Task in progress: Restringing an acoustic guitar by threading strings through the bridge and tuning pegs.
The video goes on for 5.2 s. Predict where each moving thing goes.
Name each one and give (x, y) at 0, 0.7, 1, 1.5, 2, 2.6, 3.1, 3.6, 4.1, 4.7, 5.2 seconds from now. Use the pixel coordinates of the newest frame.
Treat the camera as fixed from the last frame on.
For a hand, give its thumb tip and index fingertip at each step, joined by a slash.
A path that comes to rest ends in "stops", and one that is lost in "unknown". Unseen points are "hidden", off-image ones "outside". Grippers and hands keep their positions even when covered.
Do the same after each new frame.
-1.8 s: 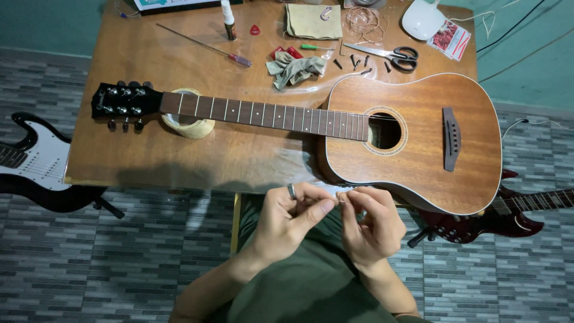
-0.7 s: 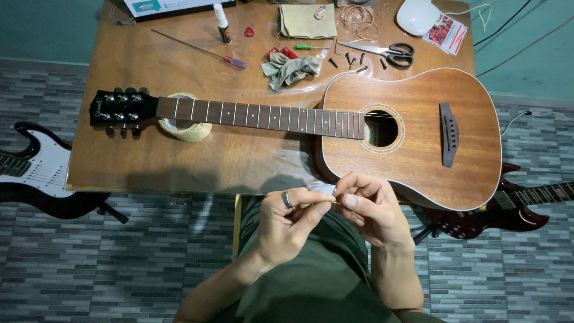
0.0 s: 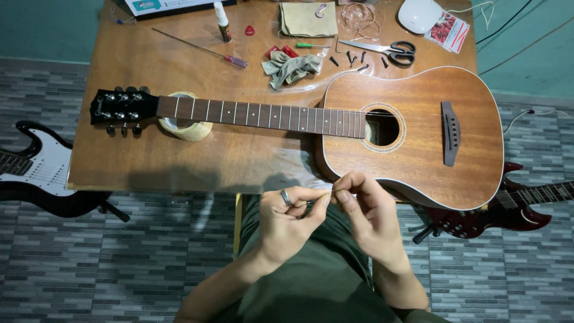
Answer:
thin bronze guitar string: (332, 193) (326, 201) (326, 211) (327, 220) (323, 201) (323, 198) (322, 193) (319, 185) (319, 186) (320, 185) (322, 174)
left hand: (328, 199)/(327, 193) (320, 202)/(319, 205) (320, 212)/(320, 212) (322, 221)/(322, 213) (320, 203)/(323, 203) (318, 205)/(320, 201) (309, 195)/(313, 194) (314, 181)/(317, 184) (313, 184)/(315, 188) (312, 183)/(314, 189) (308, 176)/(314, 192)
right hand: (340, 192)/(334, 192) (335, 207)/(333, 205) (338, 216)/(339, 212) (320, 218)/(326, 215) (326, 205)/(330, 203) (328, 198)/(326, 201) (326, 196)/(326, 193) (320, 189)/(317, 183) (316, 193)/(317, 193) (342, 185)/(332, 179) (337, 176)/(336, 170)

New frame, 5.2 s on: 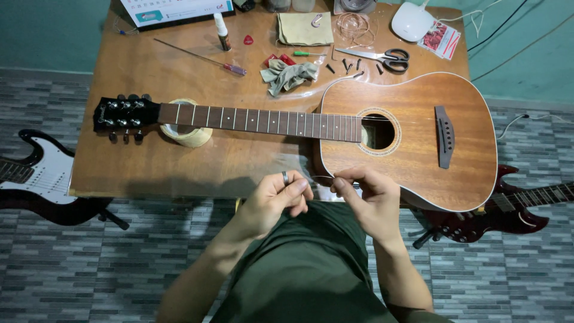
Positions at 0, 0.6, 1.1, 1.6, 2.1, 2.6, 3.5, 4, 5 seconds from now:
thin bronze guitar string: (321, 178) (311, 173) (323, 189) (322, 178) (313, 176) (318, 177) (310, 167) (314, 174) (316, 174)
left hand: (308, 180)/(314, 196) (255, 148)/(270, 160) (317, 194)/(314, 215) (309, 172)/(303, 188) (308, 171)/(312, 188) (307, 172)/(309, 190) (290, 166)/(298, 182) (298, 175)/(310, 190) (293, 170)/(301, 188)
right hand: (335, 180)/(334, 174) (363, 175)/(348, 169) (325, 206)/(333, 213) (343, 180)/(353, 169) (323, 182)/(314, 176) (337, 170)/(334, 168) (326, 184)/(339, 166) (317, 174)/(322, 166) (335, 177)/(339, 170)

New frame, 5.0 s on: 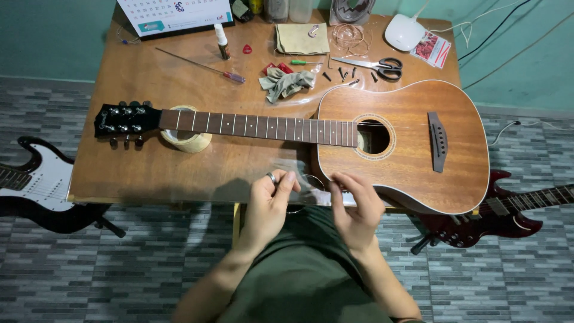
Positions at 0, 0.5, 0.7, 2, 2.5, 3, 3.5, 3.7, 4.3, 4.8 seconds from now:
thin bronze guitar string: (313, 178) (315, 183) (309, 190) (316, 186) (314, 182) (317, 179) (288, 159) (266, 150) (290, 162) (305, 152)
left hand: (290, 173)/(298, 192) (307, 186)/(316, 203) (303, 185)/(310, 201) (310, 185)/(312, 185) (307, 182)/(308, 182) (307, 178)/(308, 179) (273, 156)/(277, 170) (250, 149)/(256, 168) (278, 167)/(289, 182) (265, 168)/(301, 177)
right hand: (332, 181)/(335, 174) (313, 187)/(319, 175) (315, 194)/(307, 195) (322, 185)/(314, 185) (333, 188)/(321, 182) (330, 187)/(325, 179) (308, 203)/(296, 188) (301, 221)/(296, 232) (307, 170)/(297, 162) (317, 167)/(305, 176)

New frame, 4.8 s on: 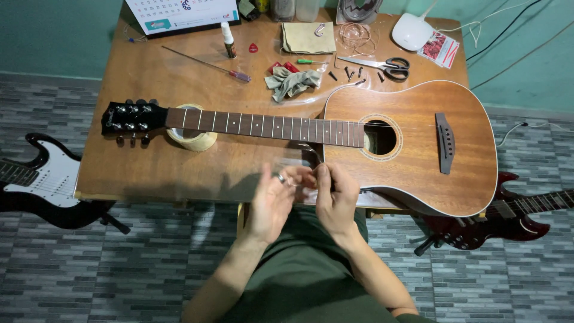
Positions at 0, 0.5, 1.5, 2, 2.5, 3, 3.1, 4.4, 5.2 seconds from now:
thin bronze guitar string: (312, 151) (298, 153) (317, 176) (311, 165) (312, 162) (314, 161) (315, 161) (308, 169) (320, 166)
left hand: (272, 167)/(308, 176) (255, 163)/(267, 187) (310, 173)/(301, 188) (296, 164)/(297, 177) (287, 159)/(289, 174) (291, 161)/(292, 177) (290, 161)/(291, 176) (299, 167)/(306, 185) (317, 166)/(328, 161)
right hand: (324, 166)/(311, 175) (320, 182)/(311, 174) (329, 178)/(315, 172) (326, 171)/(315, 171) (341, 166)/(339, 162) (360, 146)/(355, 144) (355, 145)/(348, 143) (323, 167)/(311, 169) (319, 169)/(317, 177)

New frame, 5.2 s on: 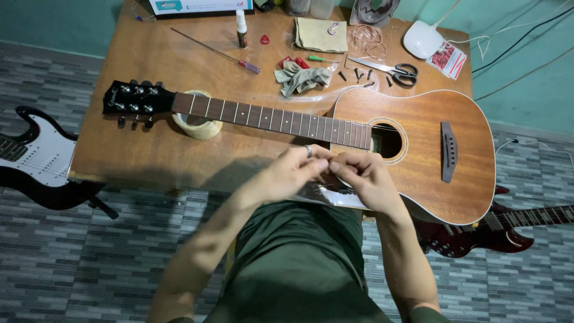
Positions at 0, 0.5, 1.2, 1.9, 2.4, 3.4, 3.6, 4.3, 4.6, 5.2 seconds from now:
thin bronze guitar string: (329, 162) (327, 163) (321, 163) (329, 164) (317, 159) (316, 154) (324, 157) (317, 162) (317, 169) (312, 175)
left hand: (328, 162)/(338, 159) (325, 167)/(323, 153) (296, 169)/(293, 146) (318, 169)/(323, 162) (271, 156)/(273, 147) (286, 158)/(291, 147) (317, 168)/(312, 151) (313, 173)/(313, 166) (305, 168)/(315, 160) (297, 167)/(310, 174)
right hand: (328, 165)/(326, 173) (354, 170)/(344, 173) (358, 165)/(347, 163) (349, 170)/(338, 167) (356, 169)/(344, 164) (352, 165)/(341, 160) (349, 166)/(337, 161) (332, 166)/(322, 173) (326, 170)/(318, 175) (319, 174)/(317, 174)

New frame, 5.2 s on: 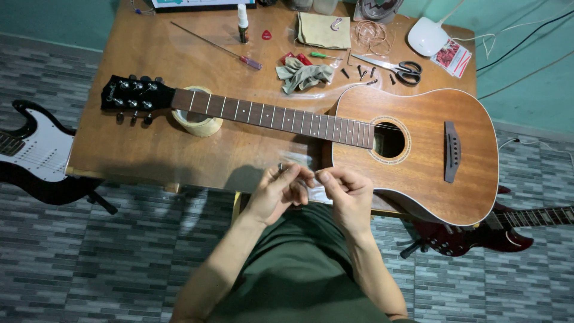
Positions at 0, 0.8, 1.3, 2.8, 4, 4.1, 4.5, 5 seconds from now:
thin bronze guitar string: (314, 173) (319, 169) (318, 173) (320, 170) (303, 145) (307, 147) (306, 160) (309, 159)
left hand: (298, 165)/(311, 173) (310, 176)/(316, 167) (305, 174)/(314, 176) (295, 178)/(305, 171) (252, 134)/(261, 155) (256, 138)/(266, 158) (275, 161)/(261, 130) (278, 141)/(267, 169)
right hand: (321, 173)/(319, 173) (333, 169)/(327, 168) (329, 173)/(323, 174) (341, 169)/(333, 169) (311, 181)/(302, 175) (318, 172)/(309, 163) (321, 168)/(314, 163) (327, 170)/(321, 164)

